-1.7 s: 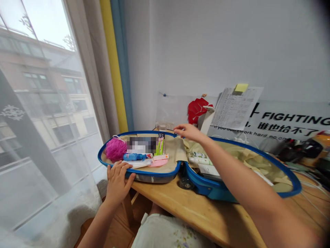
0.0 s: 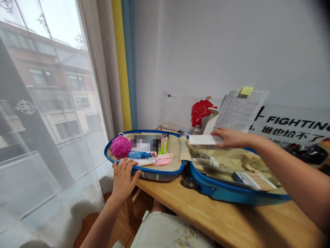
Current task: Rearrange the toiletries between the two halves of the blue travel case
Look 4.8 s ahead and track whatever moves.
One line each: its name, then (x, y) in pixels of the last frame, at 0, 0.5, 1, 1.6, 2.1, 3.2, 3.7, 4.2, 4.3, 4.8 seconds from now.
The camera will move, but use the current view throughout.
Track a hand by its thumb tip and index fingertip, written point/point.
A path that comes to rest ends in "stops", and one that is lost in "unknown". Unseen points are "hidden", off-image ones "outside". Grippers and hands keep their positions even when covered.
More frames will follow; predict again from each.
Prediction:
long white carton: (205, 140) (143, 131) (137, 134) (140, 134) stops
black cylindrical bottle: (222, 176) (222, 176) (222, 176) (225, 179) (229, 180) (136, 156) (143, 159) (143, 157) (144, 158) (139, 158)
small white bottle with clear cap: (200, 157) (200, 157) (200, 157) (200, 157) (200, 157) (200, 157) (200, 157) (199, 155) (199, 154) (209, 142)
left hand: (137, 169)/(137, 164) (137, 169)/(137, 164) (137, 169)/(137, 164) (137, 169)/(136, 163) (137, 168)/(136, 163) (136, 158)/(135, 146) (139, 156)/(139, 152) stops
right hand: (217, 146)/(208, 137) (150, 135)/(151, 129) (142, 136)/(143, 131) (226, 181)/(214, 174) (222, 170)/(216, 160) (140, 164)/(138, 141) (187, 141)/(185, 140) (199, 157)/(201, 157) (200, 158)/(202, 158) (205, 143)/(208, 144)

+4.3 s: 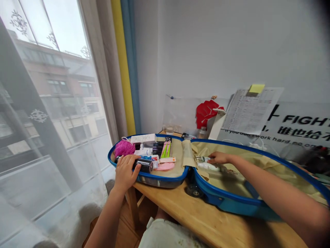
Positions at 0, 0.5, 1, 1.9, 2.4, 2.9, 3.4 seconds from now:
black cylindrical bottle: (141, 165) (137, 165) (135, 166) (136, 166) (138, 167) (133, 169) (132, 169)
small white bottle with clear cap: (205, 159) (215, 146) (148, 151) (145, 157) stops
white spray bottle with green print: (208, 166) (208, 166) (208, 166) (208, 166) (209, 167) (210, 162) (181, 134)
right hand: (206, 162)/(209, 162) (211, 147)/(214, 147) (153, 153)/(149, 146) (198, 145)/(198, 145) (219, 170)/(215, 170) (216, 163)/(215, 162) (188, 136)/(184, 132)

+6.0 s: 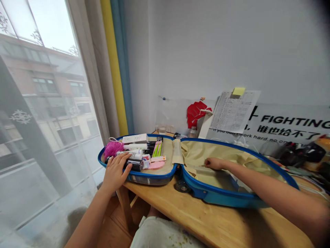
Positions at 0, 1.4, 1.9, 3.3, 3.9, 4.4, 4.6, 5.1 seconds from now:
pack of cotton swabs: (234, 182) (234, 182) (234, 182) (234, 182) (227, 169) (224, 165) (224, 163) (154, 144)

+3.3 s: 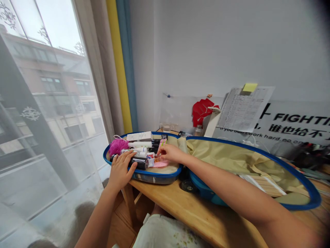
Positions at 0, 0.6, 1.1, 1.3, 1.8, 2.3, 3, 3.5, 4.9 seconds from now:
black cylindrical bottle: hidden (136, 162) (136, 162) (136, 161) (137, 162) (137, 162) (137, 161) (137, 161) (135, 154)
pack of cotton swabs: (265, 185) (249, 174) (238, 167) (234, 164) (161, 142) (160, 146) stops
white and blue box: (249, 182) (249, 182) (249, 182) (249, 182) (249, 182) (249, 182) (245, 172) (243, 169) (157, 142)
right hand: (161, 157)/(158, 155) (194, 130)/(194, 134) unknown

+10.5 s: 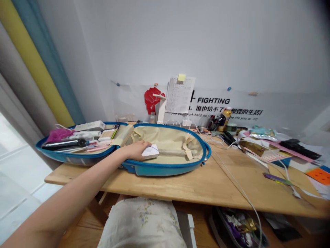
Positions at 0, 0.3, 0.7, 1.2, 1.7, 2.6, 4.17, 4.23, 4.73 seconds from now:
long white carton: (90, 126) (90, 126) (90, 126) (90, 126) (90, 126) (90, 126) (90, 126) (90, 126) (99, 125)
black cylindrical bottle: (65, 144) (65, 144) (65, 144) (65, 144) (65, 144) (71, 143) (154, 159) stops
white and blue box: (150, 151) (150, 153) (171, 155) (183, 158) (180, 157) stops
left hand: (142, 158)/(151, 145) (142, 160)/(151, 147) (161, 162)/(168, 151) (173, 166)/(181, 155) (165, 151)/(168, 145) (68, 149)/(74, 140) (155, 143)/(157, 141) (147, 132)/(150, 132) (97, 128)/(99, 119)

